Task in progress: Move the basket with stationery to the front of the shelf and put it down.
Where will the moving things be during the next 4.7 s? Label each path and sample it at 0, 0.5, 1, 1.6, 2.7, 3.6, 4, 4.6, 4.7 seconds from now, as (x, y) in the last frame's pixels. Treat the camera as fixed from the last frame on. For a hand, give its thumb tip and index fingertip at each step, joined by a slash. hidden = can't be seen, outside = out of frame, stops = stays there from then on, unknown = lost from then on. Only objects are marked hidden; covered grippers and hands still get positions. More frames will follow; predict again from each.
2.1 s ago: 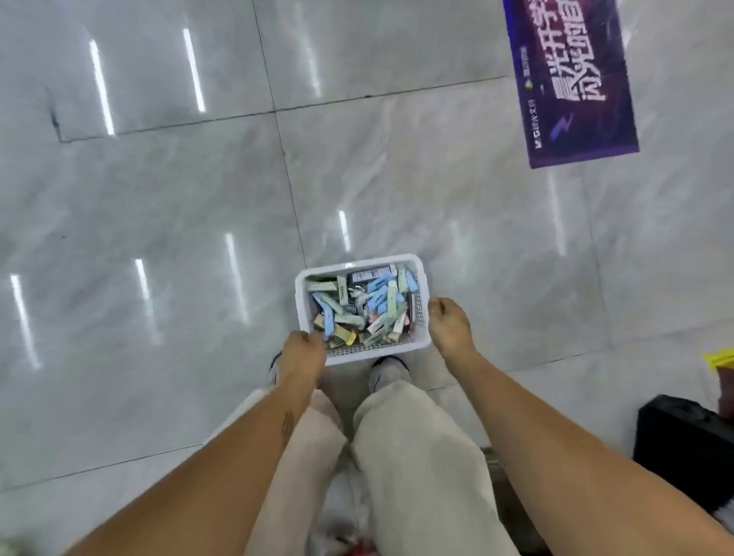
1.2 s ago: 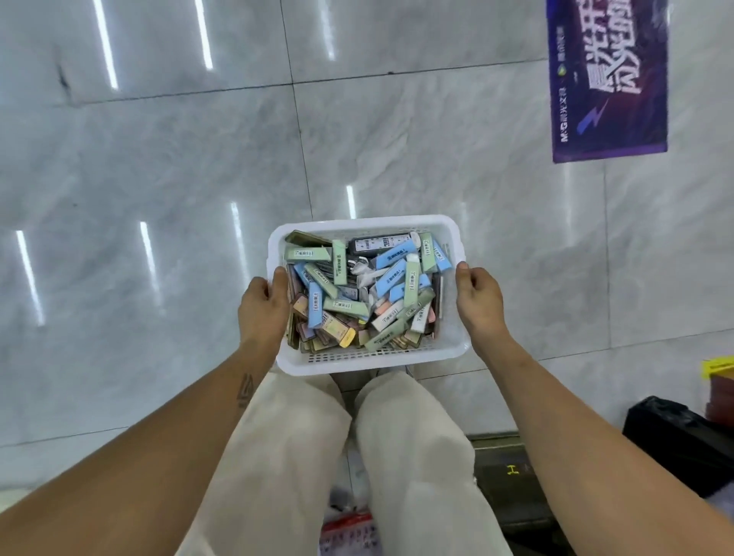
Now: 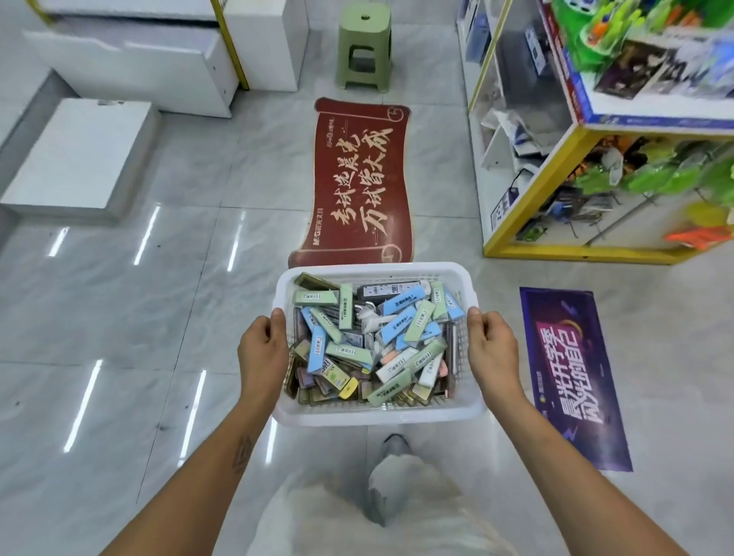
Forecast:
white plastic basket of stationery: (377, 344) (358, 136) (372, 6) outside outside outside (449, 25) stops
left hand: (276, 301)/(279, 334) (281, 96)/(283, 126) outside outside outside outside (457, 2)/(449, 9) (449, 7)/(449, 7) (450, 8)/(450, 10)
right hand: (473, 300)/(471, 327) (434, 111)/(431, 131) outside outside outside outside (462, 37)/(454, 43) (461, 36)/(457, 46) (462, 38)/(459, 48)

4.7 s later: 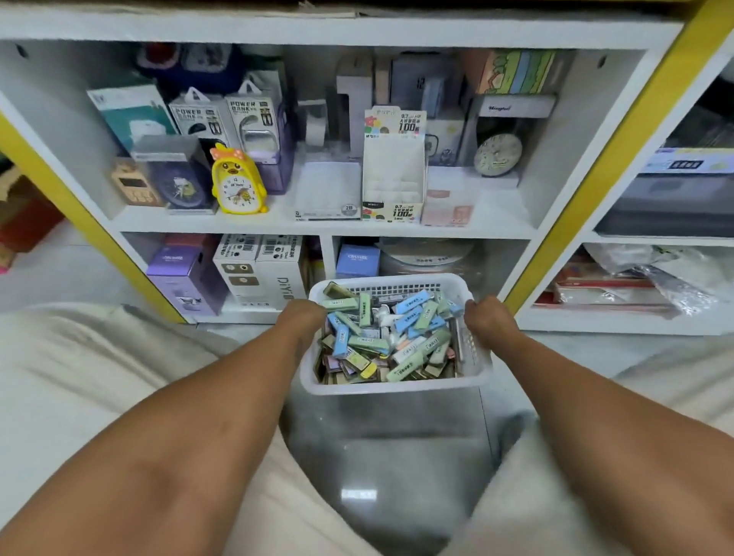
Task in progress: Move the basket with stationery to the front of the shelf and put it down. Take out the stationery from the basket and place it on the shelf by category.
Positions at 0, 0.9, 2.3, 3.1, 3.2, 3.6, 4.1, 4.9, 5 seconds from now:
white plastic basket of stationery: (393, 334) (379, 378) stops
bunch of pencil lead cases: hidden hidden (390, 360) (398, 353) (398, 349) (386, 333) (374, 329) (378, 316) (377, 299)
pink-capped lead case: hidden hidden hidden hidden hidden (408, 373) (398, 365) (397, 353) (407, 339)
white-capped dark lead case: hidden hidden hidden hidden hidden hidden (388, 337) (385, 324) (383, 310)
slim blue lead case: hidden hidden hidden hidden hidden (383, 337) (361, 325) (369, 314) (369, 297)
slim green lead case: hidden hidden (397, 364) (395, 349) (394, 347) (378, 332) (354, 324) (364, 312) (362, 295)
left hand: (318, 318)/(317, 320) (321, 359)/(317, 377) (391, 383)/(379, 357) (395, 370)/(398, 361) (396, 364)/(397, 360) (377, 349)/(380, 341) (366, 346)/(367, 342) (377, 330)/(381, 326) (376, 317)/(379, 314)
right hand: (472, 301)/(475, 313) (439, 359)/(442, 378) (404, 378)/(411, 370) (412, 360)/(409, 352) (414, 361)/(411, 353) (411, 347)/(409, 339) (405, 343)/(403, 338) (395, 328)/(392, 327) (401, 314)/(398, 313)

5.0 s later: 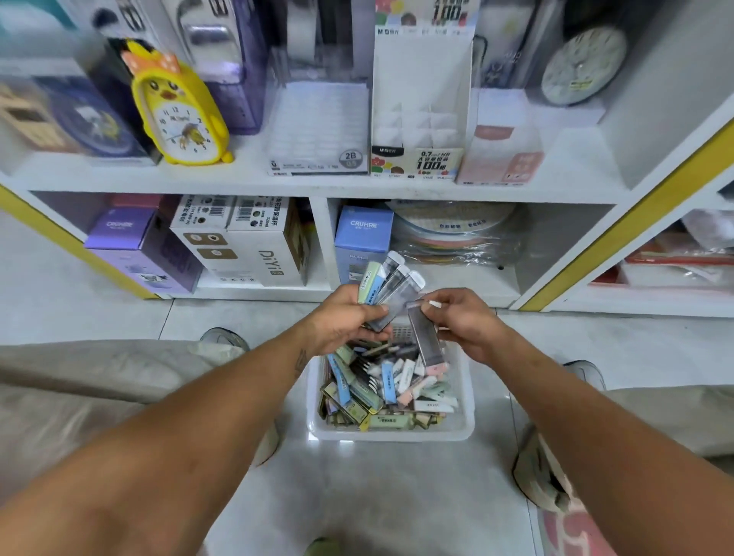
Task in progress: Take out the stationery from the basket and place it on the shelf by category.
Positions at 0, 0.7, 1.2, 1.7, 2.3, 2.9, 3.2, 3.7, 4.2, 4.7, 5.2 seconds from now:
bunch of pencil lead cases: (389, 288) (378, 72) (356, 68) (330, 21) (321, 27) (325, 35) (331, 36) (320, 37) (332, 38) (357, 48) (350, 45)
pink-capped lead case: (427, 339) (497, 114) (424, 65) (399, 20) (401, 47) (388, 98) (388, 98) (392, 88) (389, 82) stops
slim white lead case: hidden hidden hidden hidden hidden hidden hidden hidden hidden (476, 55) (460, 48)
white-capped dark lead case: (397, 302) (396, 97) (375, 85) (353, 34) (343, 37) (345, 49) (352, 50) (340, 50) (352, 53) (376, 59) (370, 57)
slim blue lead case: (377, 284) (354, 52) (337, 53) (307, 7) (298, 12) (302, 21) (311, 24) (297, 23) (310, 26) (335, 34) (327, 32)
slim green lead case: (368, 282) (339, 41) (321, 45) outside (280, 4) (284, 14) (291, 16) (280, 16) (293, 19) (319, 25) (310, 25)
left hand: (386, 312)/(391, 307) (381, 114)/(379, 98) (367, 100)/(355, 89) (347, 48)/(335, 49) (336, 54)/(336, 58) (338, 63)/(325, 62) (346, 60)/(332, 59) (334, 64)/(323, 64) (344, 64)/(331, 64) (369, 71)/(357, 70) (364, 66)/(352, 66)
right hand: (420, 306)/(416, 306) (518, 63)/(501, 50) (445, 81)/(436, 38) (396, 52)/(399, 40) (411, 20)/(407, 11) (456, 41)/(435, 21) (404, 86)/(403, 73) (415, 60)/(410, 70) (429, 32)/(414, 38) (461, 37)/(453, 14) (455, 41)/(440, 42)

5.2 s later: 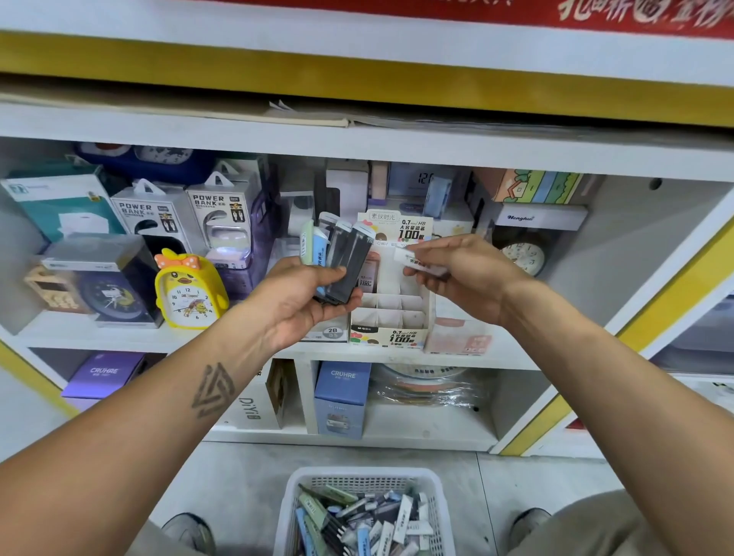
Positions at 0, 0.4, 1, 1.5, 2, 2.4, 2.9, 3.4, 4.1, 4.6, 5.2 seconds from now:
bunch of pencil lead cases: (336, 256) (330, 253) (324, 252) (313, 243) (283, 245) (237, 251) (196, 260) (198, 263) (302, 265) (310, 249) (313, 249)
slim white lead case: (420, 263) (392, 268) (401, 276) (412, 269) (367, 272) (331, 285) (277, 302) (263, 317) hidden hidden hidden
white-capped dark lead case: (351, 264) (345, 261) (340, 261) (329, 250) (297, 253) (254, 256) (213, 269) (216, 271) (326, 276) (405, 269) (392, 268)
slim blue lead case: (319, 248) (313, 246) (310, 245) (295, 238) (263, 238) (216, 242) (171, 257) (174, 257) (287, 258) (300, 241) (302, 244)
slim green lead case: (306, 243) (301, 241) (297, 240) (281, 232) (249, 234) (200, 236) (154, 251) (157, 252) (274, 251) (287, 238) (288, 239)
left hand: (346, 274)/(337, 266) (340, 271)/(333, 261) (336, 272)/(325, 262) (324, 262)/(318, 255) (291, 265)/(284, 257) (245, 272)/(236, 259) (204, 288)/(210, 279) (203, 289)/(205, 280) (314, 280)/(316, 278) (324, 265)/(323, 265) (326, 266)/(326, 266)
right hand: (415, 258)/(405, 257) (410, 274)/(409, 260) (419, 254)/(415, 256) (430, 268)/(426, 258) (392, 277)/(387, 266) (348, 270)/(344, 264) (292, 287)/(288, 283) (272, 304)/(257, 297) (342, 246)/(348, 249) (423, 237)/(414, 238) (407, 248)/(403, 248)

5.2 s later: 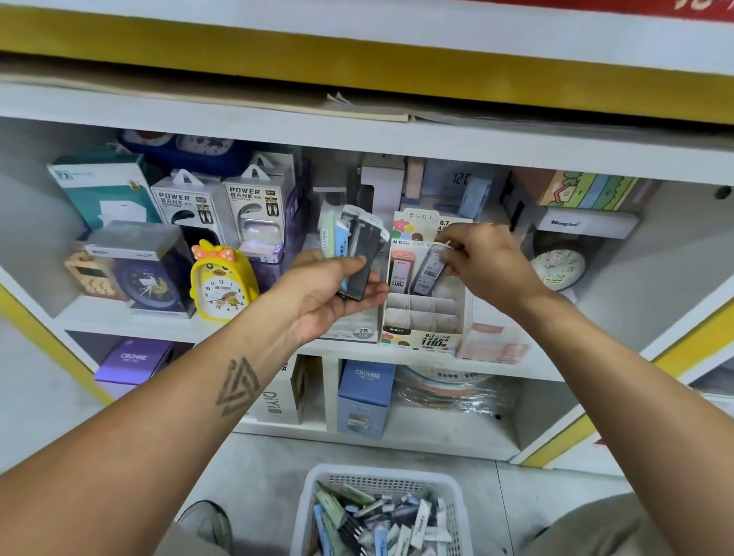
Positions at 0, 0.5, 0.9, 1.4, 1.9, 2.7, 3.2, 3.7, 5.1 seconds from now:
bunch of pencil lead cases: (352, 246) (368, 252) (384, 251) (360, 247) (368, 248) (371, 245) (360, 250) (361, 249) (359, 262)
white-capped dark lead case: (362, 260) (378, 266) (408, 275) (451, 283) (435, 272) hidden hidden hidden hidden
white-capped dark lead case: hidden hidden hidden (378, 263) (384, 264) (416, 283) (443, 271) (429, 268) hidden
white-capped dark lead case: hidden hidden hidden (366, 234) (374, 233) (386, 242) (371, 249) (372, 250) (435, 269)
slim blue lead case: (341, 241) (353, 245) (376, 251) (354, 243) (358, 243) (364, 242) (351, 247) (353, 247) (365, 261)
slim green lead case: (327, 235) (341, 239) (363, 246) (340, 241) (345, 241) (351, 240) (339, 245) (341, 245) (353, 256)
left hand: (365, 264)/(363, 264) (379, 273)/(384, 274) (401, 274)/(406, 281) (374, 266)/(378, 267) (382, 269)/(387, 270) (389, 267)/(391, 269) (376, 273)/(380, 276) (377, 274)/(383, 281) (381, 289)/(387, 296)
right hand: (447, 249)/(442, 249) (423, 235)/(417, 236) (417, 247)/(421, 249) (458, 249)/(467, 248) (447, 254)/(445, 249) (450, 254)/(440, 243) (448, 256)/(450, 242) (430, 245)/(441, 242) (450, 252)/(454, 259)

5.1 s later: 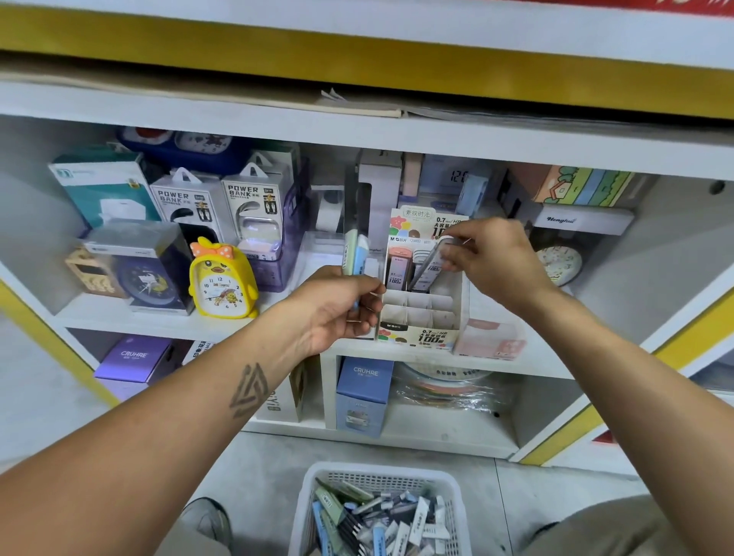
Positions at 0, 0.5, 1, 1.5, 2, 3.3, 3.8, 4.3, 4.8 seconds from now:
bunch of pencil lead cases: (354, 259) (359, 264) (367, 278) (307, 268) (256, 255) (275, 269) hidden hidden hidden
white-capped dark lead case: (430, 266) (420, 275) (418, 274) (415, 274) (413, 273) (413, 273) hidden hidden hidden
slim blue lead case: (360, 258) (365, 265) (374, 288) (324, 294) (292, 287) (313, 308) stops
slim green lead case: (349, 253) (354, 258) (366, 272) (306, 267) (255, 254) (271, 268) (315, 283) (341, 274) (339, 304)
slim white lead case: hidden hidden hidden hidden hidden (283, 268) (300, 263) (285, 261) (263, 265)
left hand: (377, 286)/(383, 292) (380, 292)/(385, 301) (396, 309)/(394, 302) (317, 280)/(323, 291) (267, 266)/(276, 277) (291, 288)/(281, 293) (297, 258)/(307, 279) (287, 246)/(297, 272) (265, 256)/(274, 275)
right hand: (445, 249)/(449, 256) (431, 259)/(428, 261) (365, 266)/(363, 252) (346, 282)/(339, 268) (300, 288)/(298, 280) (313, 275)/(311, 275) (329, 291)/(326, 270) (336, 278)/(343, 266) (347, 278)/(343, 278)

